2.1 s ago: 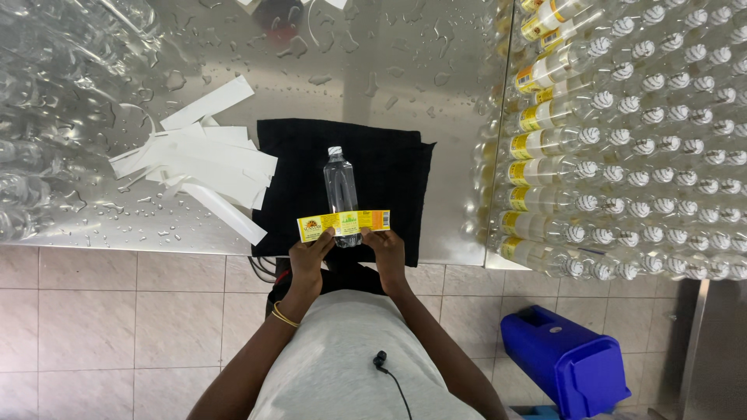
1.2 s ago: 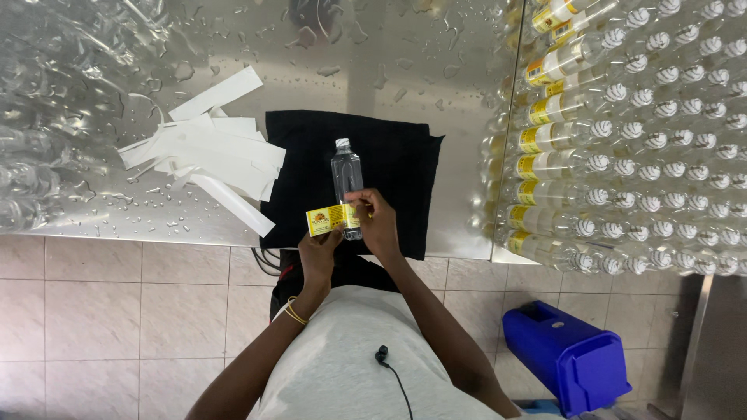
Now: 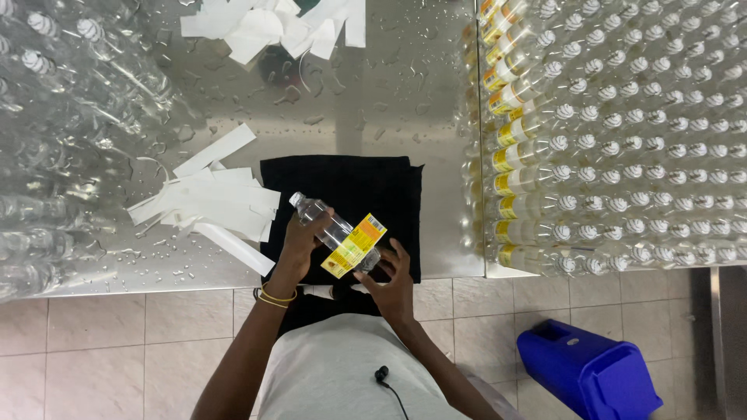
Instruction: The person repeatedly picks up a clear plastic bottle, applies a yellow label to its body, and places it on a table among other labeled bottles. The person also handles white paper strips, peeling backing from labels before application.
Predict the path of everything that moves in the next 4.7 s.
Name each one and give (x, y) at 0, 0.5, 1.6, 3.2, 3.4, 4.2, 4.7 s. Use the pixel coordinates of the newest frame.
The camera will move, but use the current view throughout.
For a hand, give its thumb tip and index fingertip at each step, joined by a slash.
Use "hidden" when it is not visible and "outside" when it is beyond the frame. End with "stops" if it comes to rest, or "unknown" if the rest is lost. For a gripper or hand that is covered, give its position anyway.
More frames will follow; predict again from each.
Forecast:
clear plastic bottle: (335, 232) (333, 221) (396, 235) hidden hidden hidden hidden
clear plastic bottle: hidden hidden hidden hidden hidden (7, 214) (128, 211)
left hand: (336, 212)/(321, 209) (341, 209)/(323, 194) (363, 250)/(356, 216) (317, 239)/(349, 202) (268, 288)/(273, 216) outside outside
right hand: (354, 276)/(392, 243) (361, 250)/(377, 212) (371, 250)/(400, 223) (347, 219)/(345, 181) (291, 198)/(273, 164) (41, 232)/(24, 179) (127, 233)/(143, 186)

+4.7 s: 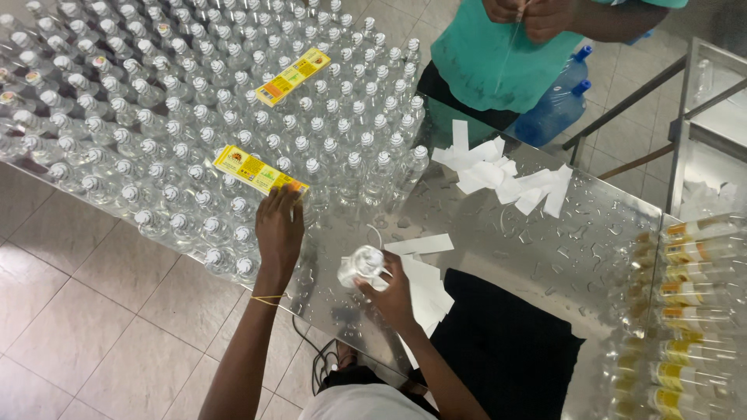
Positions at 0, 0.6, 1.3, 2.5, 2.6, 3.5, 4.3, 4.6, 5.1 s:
clear plastic bottle: (363, 267) (493, 362) (490, 370) stops
yellow label: (259, 173) (375, 211) (560, 343) (572, 370) (574, 366) (576, 360) (569, 359) (549, 357) (564, 373)
left hand: (299, 204)/(299, 193) (359, 220)/(350, 205) (534, 335)/(533, 320) (544, 355)/(544, 348) (543, 353)/(546, 344) (549, 357)/(550, 338) (537, 348)/(535, 333) (524, 319)/(514, 300) (560, 358)/(552, 333)
right hand: (357, 283)/(381, 254) (490, 350)/(508, 344) (544, 352)/(570, 327) (562, 371)/(569, 343) (565, 374)/(573, 340) (561, 373)/(581, 350) (587, 368)/(574, 361) (567, 400)/(555, 392) (569, 374)/(568, 365)

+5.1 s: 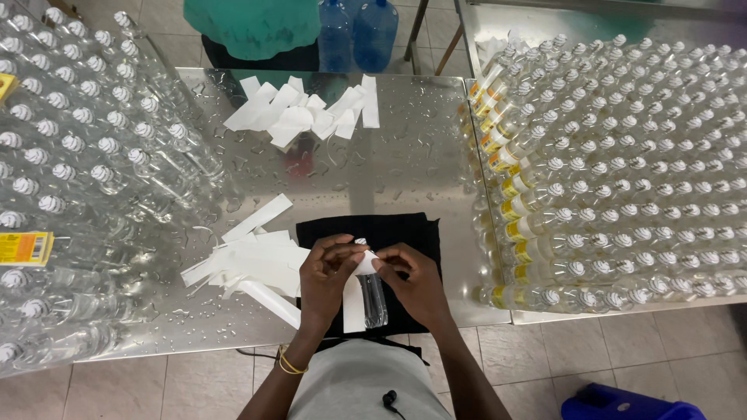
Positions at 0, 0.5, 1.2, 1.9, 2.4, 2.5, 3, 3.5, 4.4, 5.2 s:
yellow label: (363, 266) (362, 257) (370, 285) (357, 261) (351, 267) (348, 268) (414, 250) (346, 260) (369, 304) (369, 305)
white backing strip: hidden hidden hidden (333, 247) (324, 247) (317, 252) (213, 247) (224, 236) stops
left hand: (360, 254)/(349, 236) (369, 268)/(373, 257) (360, 265)/(365, 255) (303, 252)/(313, 246) (334, 283)/(333, 242) (319, 257)/(330, 245) (247, 247)/(200, 262) (343, 288)/(319, 256) (358, 310)/(351, 312) (357, 309)/(349, 312)
right hand: (373, 263)/(374, 255) (371, 271)/(371, 266) (368, 274)/(365, 270) (391, 257)/(391, 257) (374, 264)/(372, 263) (374, 266)/(373, 264) (440, 254)/(437, 253) (363, 296)/(357, 279) (384, 299)/(389, 302) (383, 300)/(387, 302)

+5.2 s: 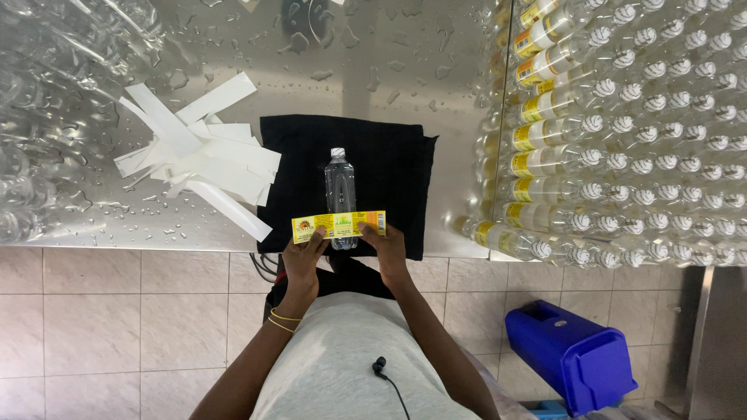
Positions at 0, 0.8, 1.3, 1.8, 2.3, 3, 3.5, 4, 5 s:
clear plastic bottle: (341, 198) (335, 193) (311, 194) (313, 190) (345, 200) (445, 207) (448, 253) (483, 205) (508, 202)
yellow label: (338, 225) (334, 213) (345, 217) (358, 203) (372, 217) (388, 200) (403, 238) (448, 196) (488, 204)
left hand: (324, 229)/(316, 229) (327, 219)/(318, 222) (310, 203)/(288, 160) (321, 188)/(297, 165) (362, 208)/(325, 165) (418, 256)/(399, 214) (428, 254)/(426, 227) (463, 227)/(470, 175) (377, 206)/(421, 178)
right hand: (354, 224)/(360, 224) (339, 228)/(369, 214) (339, 257)/(386, 195) (324, 238)/(354, 203) (408, 230)/(421, 196) (443, 238)/(488, 188) (452, 300)/(503, 263) (512, 240)/(515, 204) (390, 278)/(390, 221)

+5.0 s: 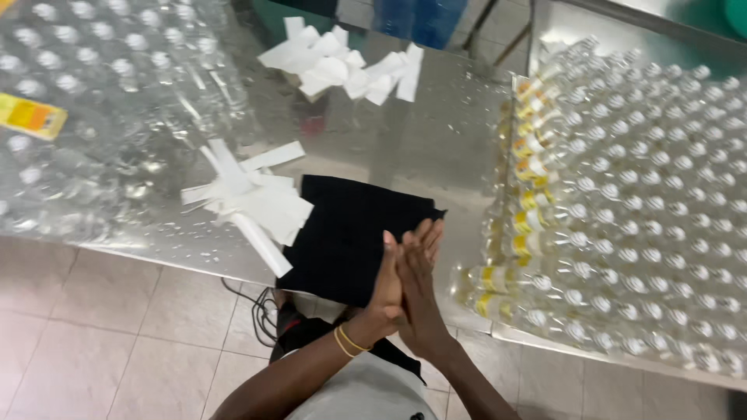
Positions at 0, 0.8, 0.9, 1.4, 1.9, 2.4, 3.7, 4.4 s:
clear plastic bottle: hidden (167, 75) (215, 83) (228, 83) (347, 237) (359, 251) (339, 244) (339, 244)
yellow label: hidden outside outside outside (37, 102) outside (293, 171) (352, 175)
left hand: (388, 241)/(427, 228) (195, 232)/(214, 184) (120, 181)/(135, 144) (78, 141)/(69, 126) (10, 101)/outside (5, 103)/(6, 95) (291, 179)/(295, 171) (317, 205)/(311, 174)
right hand: (392, 298)/(397, 250) (207, 165)/(187, 118) (218, 97)/(236, 52) (232, 89)/(257, 63) (342, 211)/(362, 200) (346, 222)/(365, 218) (298, 189)/(307, 162) (392, 171)/(402, 163)

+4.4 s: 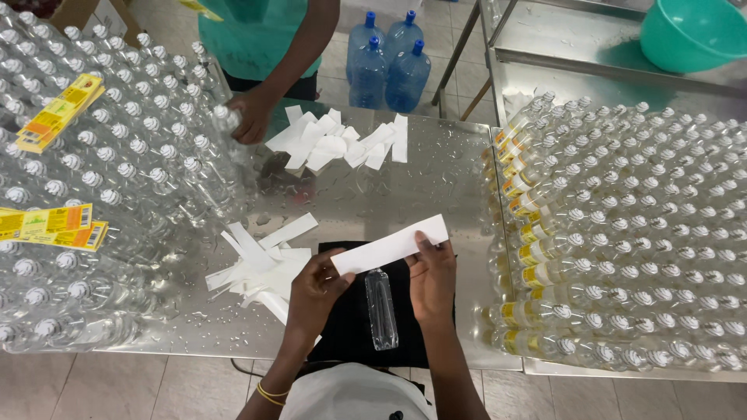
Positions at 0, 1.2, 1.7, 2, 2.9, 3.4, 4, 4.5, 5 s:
yellow label: (390, 246) (372, 284) (387, 253) (364, 264) (369, 281) (380, 292) (402, 262) (412, 262) (374, 276)
left hand: (354, 276)/(343, 247) (358, 269)/(354, 259) (340, 255)/(332, 246) (329, 246)/(319, 237) (327, 280)/(339, 273) (361, 284)/(368, 273) (255, 256)/(254, 251) (356, 287)/(351, 259) (358, 289)/(350, 272)
right hand: (417, 235)/(422, 225) (362, 276)/(360, 257) (429, 266)/(422, 267) (422, 295)/(422, 284) (398, 272)/(393, 271) (376, 286)/(369, 283) (449, 270)/(443, 272) (437, 269)/(431, 270) (403, 304)/(386, 308)

